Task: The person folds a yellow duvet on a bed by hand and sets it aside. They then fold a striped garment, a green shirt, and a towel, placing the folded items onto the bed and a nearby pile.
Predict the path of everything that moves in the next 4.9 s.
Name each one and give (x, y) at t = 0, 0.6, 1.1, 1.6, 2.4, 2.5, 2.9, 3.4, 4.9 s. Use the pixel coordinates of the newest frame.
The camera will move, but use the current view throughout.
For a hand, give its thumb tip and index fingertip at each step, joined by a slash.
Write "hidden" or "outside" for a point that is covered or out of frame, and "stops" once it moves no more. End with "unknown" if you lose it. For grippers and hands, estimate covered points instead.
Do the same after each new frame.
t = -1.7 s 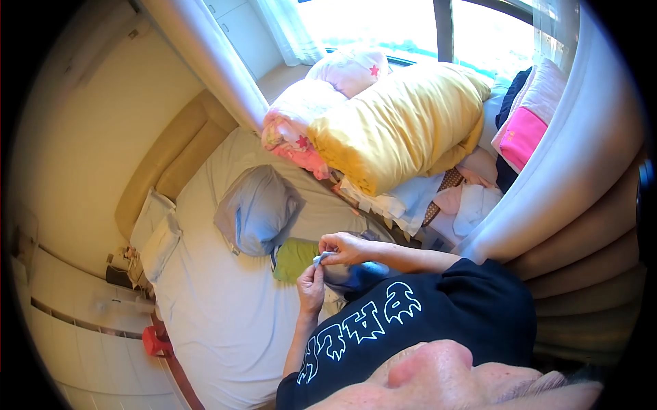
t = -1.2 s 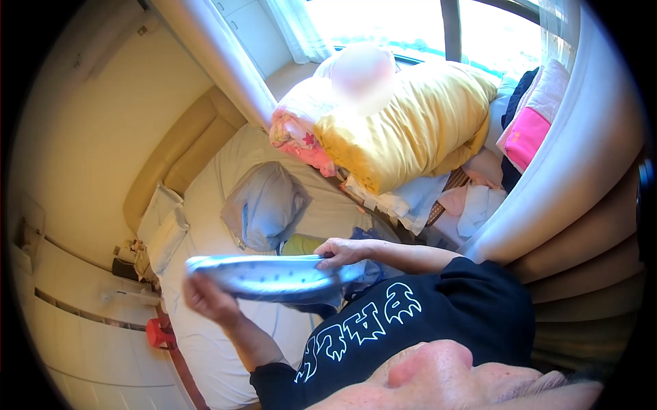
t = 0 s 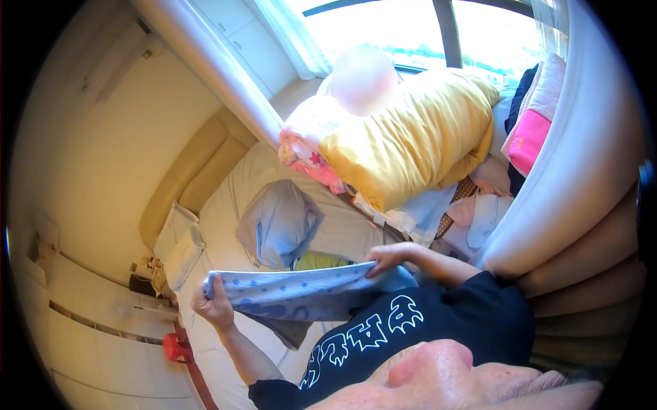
white towel with blue dots: (303, 292) (292, 302) (299, 301) (302, 311) (360, 291) (359, 290) (345, 291) (342, 291) (326, 300)
left hand: (215, 274)/(217, 282) (171, 288)/(175, 289) (131, 330)/(132, 324) (181, 324)/(177, 329) (343, 284)/(345, 292) (334, 280)/(338, 289) (312, 279)/(320, 287) (284, 291)/(296, 301) (277, 298)/(298, 274)
right hand: (368, 278)/(365, 275) (377, 284)/(377, 279) (383, 235)/(386, 234) (354, 254)/(364, 248) (347, 275)/(354, 270) (350, 272)/(357, 268) (371, 283)/(364, 284) (378, 255)/(373, 255) (354, 233)/(357, 232)

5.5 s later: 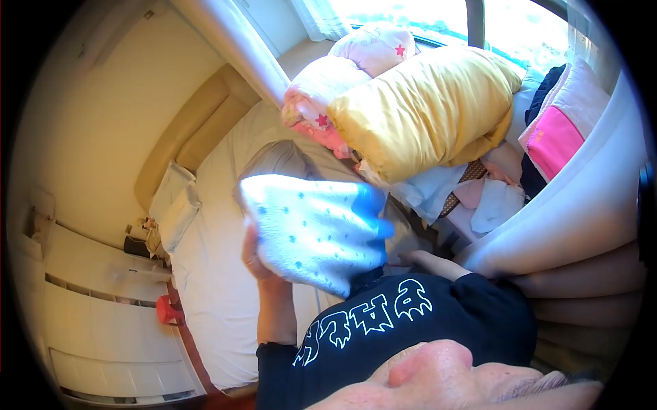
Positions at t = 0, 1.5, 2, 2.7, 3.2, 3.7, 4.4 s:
white towel with blue dots: (313, 231) (326, 235) (362, 255) (295, 233) (264, 241) (312, 267) (258, 329)
left hand: (247, 227)/(267, 204) (238, 273)/(231, 267) (324, 321)/(326, 315) (210, 263)/(207, 257) (179, 265)/(182, 258) (241, 302)/(241, 294) (181, 288)/(182, 287)
right hand: (384, 251)/(388, 253) (357, 153)/(351, 147) (421, 259)/(418, 261) (365, 162)/(358, 158) (357, 151)/(349, 142) (401, 146)/(395, 139) (286, 239)/(279, 238)

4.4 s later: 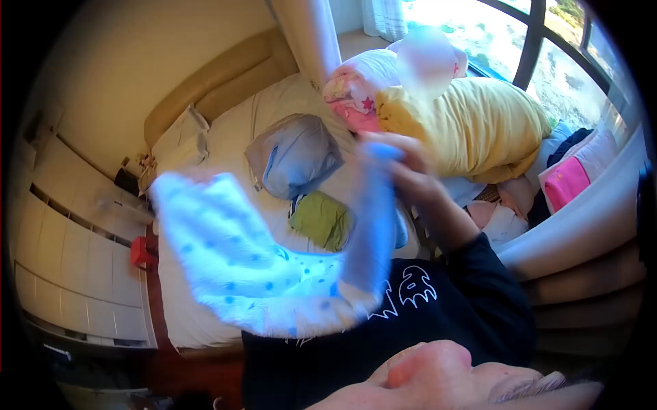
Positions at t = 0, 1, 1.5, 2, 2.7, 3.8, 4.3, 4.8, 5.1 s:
white towel with blue dots: (282, 277) (340, 241) (312, 185) (311, 179) (282, 197) (318, 242) (325, 246) (329, 213) (321, 226)
left hand: (187, 212)/(187, 213) (315, 194)/(318, 191) (263, 140)/(265, 139) (253, 149)/(258, 149) (186, 209)/(217, 187) (281, 252)/(299, 247) (280, 265)/(286, 264) (295, 253)/(316, 249) (280, 253)/(298, 233)
right hand: (379, 166)/(363, 167) (328, 173)/(329, 166) (376, 258)/(364, 213) (358, 180)/(352, 162) (350, 157)/(341, 162) (329, 196)/(321, 189) (324, 263)/(318, 264) (330, 234)/(326, 239) (332, 231)/(326, 238)

